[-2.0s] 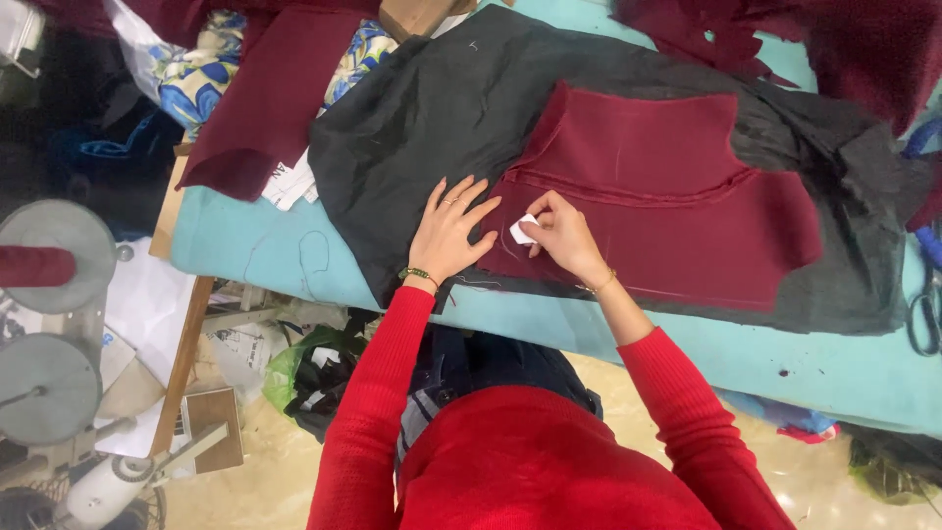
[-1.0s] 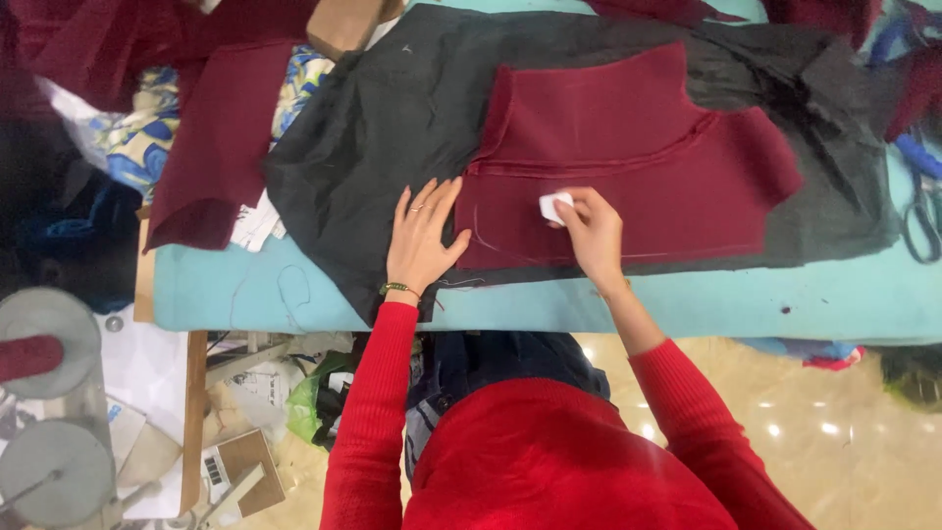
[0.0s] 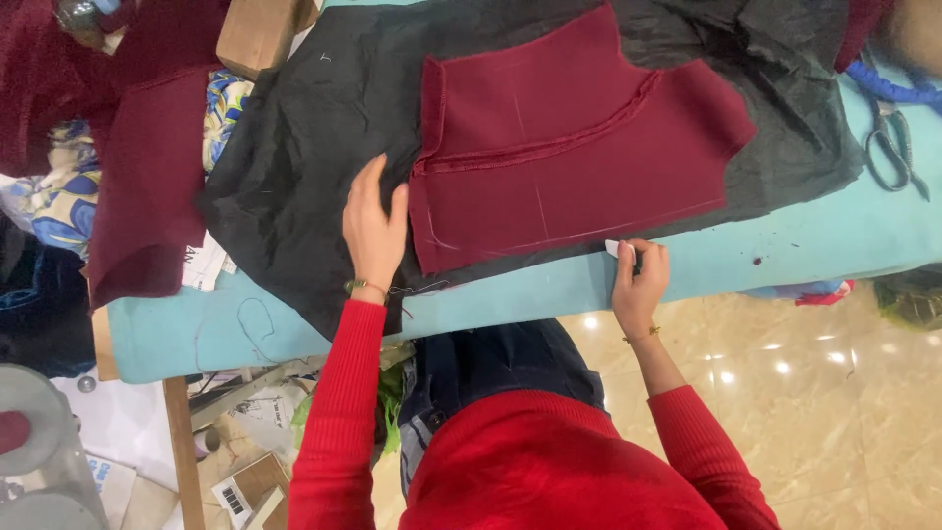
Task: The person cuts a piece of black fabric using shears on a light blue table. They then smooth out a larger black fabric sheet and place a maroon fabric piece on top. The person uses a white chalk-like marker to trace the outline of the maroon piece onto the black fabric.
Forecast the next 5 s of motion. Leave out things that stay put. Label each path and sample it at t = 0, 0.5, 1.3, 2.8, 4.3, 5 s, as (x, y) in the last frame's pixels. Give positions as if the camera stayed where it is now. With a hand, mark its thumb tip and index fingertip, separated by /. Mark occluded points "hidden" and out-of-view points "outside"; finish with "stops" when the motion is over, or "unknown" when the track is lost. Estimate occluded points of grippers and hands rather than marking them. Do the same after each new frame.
white tailor's chalk: (614, 249) (614, 247) (612, 248) (437, 229) (459, 242) (613, 244)
left hand: (403, 188)/(383, 157) (436, 119)/(428, 123) (463, 214)/(465, 181) (417, 244)/(427, 216) (417, 245)/(427, 216) (435, 251)/(436, 239)
right hand: (625, 244)/(624, 247) (621, 246)/(621, 249) (619, 247)/(620, 250) (445, 221)/(446, 215) (470, 238)/(459, 229) (621, 248)/(624, 229)

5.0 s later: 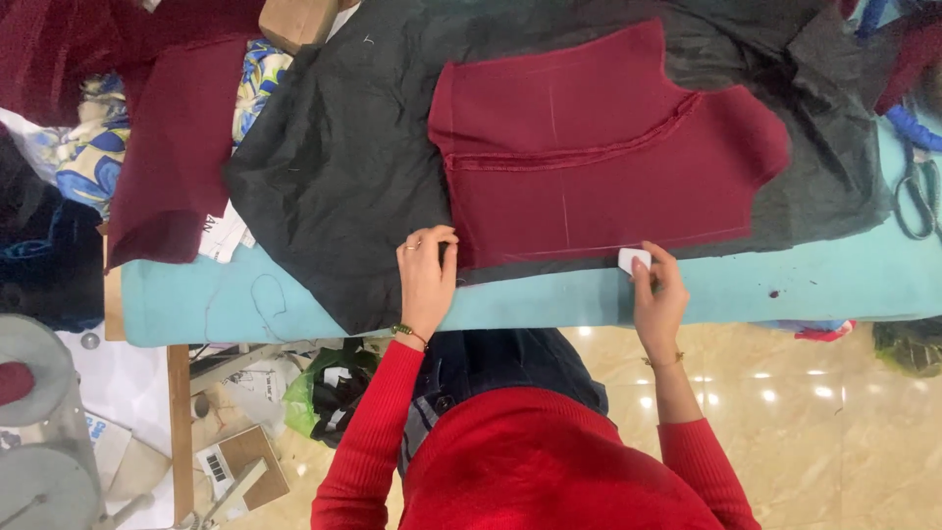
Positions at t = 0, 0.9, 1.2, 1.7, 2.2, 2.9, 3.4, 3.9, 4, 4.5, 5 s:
white tailor's chalk: (634, 261) (810, 236) (828, 234) stops
left hand: (453, 246)/(456, 234) (449, 253)/(490, 241) (460, 249)/(459, 247) (463, 204)/(460, 201) (447, 201)/(443, 197) (474, 229)/(474, 215) (478, 222)/(477, 185) (451, 241)/(463, 219) (454, 250)/(474, 236) (447, 253)/(460, 243) (466, 243)/(462, 238)
right hand: (639, 264)/(644, 246) (826, 238)/(833, 233) (843, 236)/(850, 228) (683, 234)/(693, 216) (499, 250)/(503, 224) (511, 234)/(514, 229) (541, 251)/(544, 233) (499, 288)/(493, 267) (499, 285)/(492, 264) (500, 277)/(493, 256) (490, 275)/(492, 242)

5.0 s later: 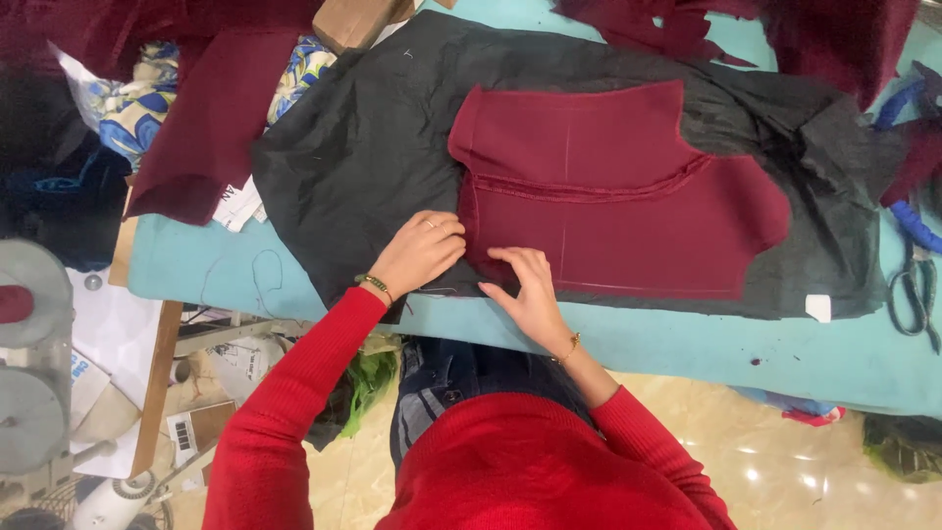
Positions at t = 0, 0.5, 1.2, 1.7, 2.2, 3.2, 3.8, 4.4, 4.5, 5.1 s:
maroon bodice panel with chalk lines: (615, 191) (608, 189) (610, 194) (611, 185) (620, 176) (648, 275) (595, 287) (585, 294) stops
left hand: (466, 251)/(463, 246) (457, 237)/(455, 229) (466, 241)/(467, 238) (471, 213)/(470, 208) (491, 179)/(497, 170) (490, 204)/(496, 197) (467, 217)/(468, 212) (469, 218)/(473, 210) (469, 218)/(471, 210) (463, 213)/(454, 191)
right hand: (483, 284)/(490, 253) (493, 248)/(484, 237) (576, 281)/(580, 261) (623, 274)/(635, 254) (747, 249)/(743, 248) (898, 291)/(892, 289) (709, 228)/(714, 223) (512, 217)/(512, 194) (508, 215)/(506, 197) (509, 206)/(515, 198)

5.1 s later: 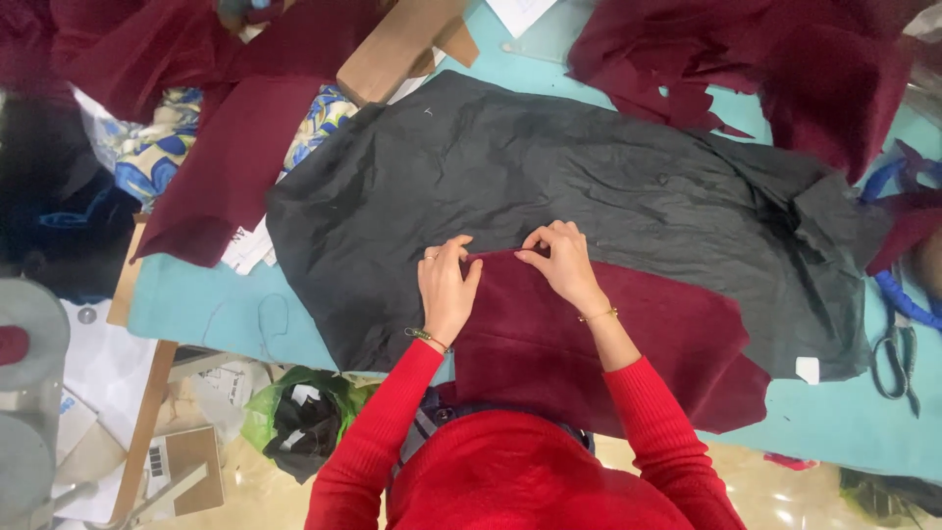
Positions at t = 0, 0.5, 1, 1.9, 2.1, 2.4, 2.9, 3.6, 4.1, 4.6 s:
long maroon fabric piece: (243, 135) (243, 135) (243, 135) (243, 135) (243, 135) (243, 135) (243, 135) (247, 116) (271, 106) (250, 84)
left hand: (476, 264)/(469, 243) (483, 264)/(488, 256) (488, 275)/(490, 255) (490, 273)/(490, 257) (475, 258)/(476, 244) (362, 155)/(359, 143) (274, 58)/(272, 25) (317, 49)/(314, 43) (365, 19)/outside (361, 18)/outside
right hand: (521, 258)/(527, 251) (528, 246)/(537, 246) (601, 236)/(595, 253) (628, 230)/(605, 241) (624, 224)/(602, 241) (595, 230)/(588, 241) (631, 239)/(623, 258) (614, 250)/(602, 268) (659, 245)/(637, 273) (676, 234)/(651, 257)

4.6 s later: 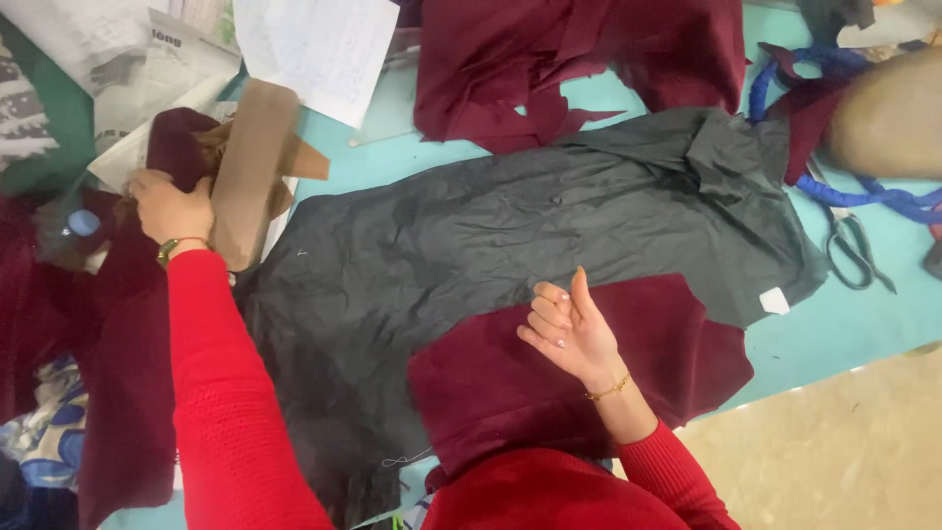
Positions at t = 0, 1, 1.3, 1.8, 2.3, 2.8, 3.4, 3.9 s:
long maroon fabric piece: (130, 294) (7, 217) (56, 153) (371, 321) (484, 243) (465, 259) stops
left hand: (206, 178)/(162, 178) outside outside (170, 386)/(210, 363) (342, 219)/(349, 224) (351, 253)/(346, 242) (550, 378)/(537, 328) (545, 377)/(528, 331)
right hand: (581, 272)/(567, 308) (465, 328)/(451, 324) (399, 293)/(354, 301) (492, 216)/(446, 227) (604, 208)/(580, 201) (570, 286)/(557, 264) (525, 314)/(520, 286) (524, 313)/(521, 287)

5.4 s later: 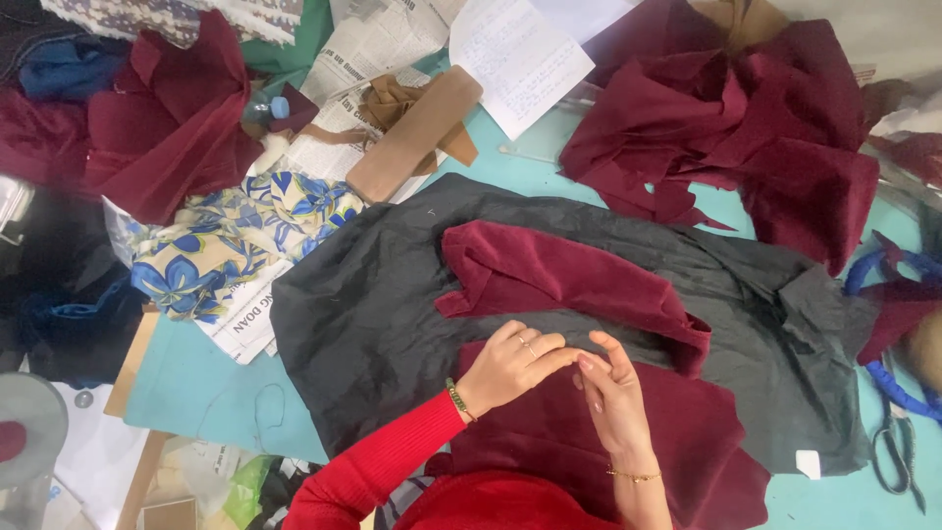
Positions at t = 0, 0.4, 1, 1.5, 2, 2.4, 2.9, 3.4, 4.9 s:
left hand: (564, 345)/(574, 352) (559, 345)/(573, 350) (569, 353)/(560, 352) (566, 352)/(552, 352) (562, 347)/(547, 353) (557, 359)/(567, 364) (554, 357)/(564, 362) (547, 340)/(579, 336) (579, 337)/(580, 335)
right hand: (582, 362)/(589, 338) (580, 360)/(587, 338) (578, 363)/(585, 343) (574, 365)/(579, 346) (571, 363)/(573, 346) (572, 362)/(572, 342) (569, 360)/(571, 343) (567, 362)/(570, 344) (593, 341)/(605, 340)

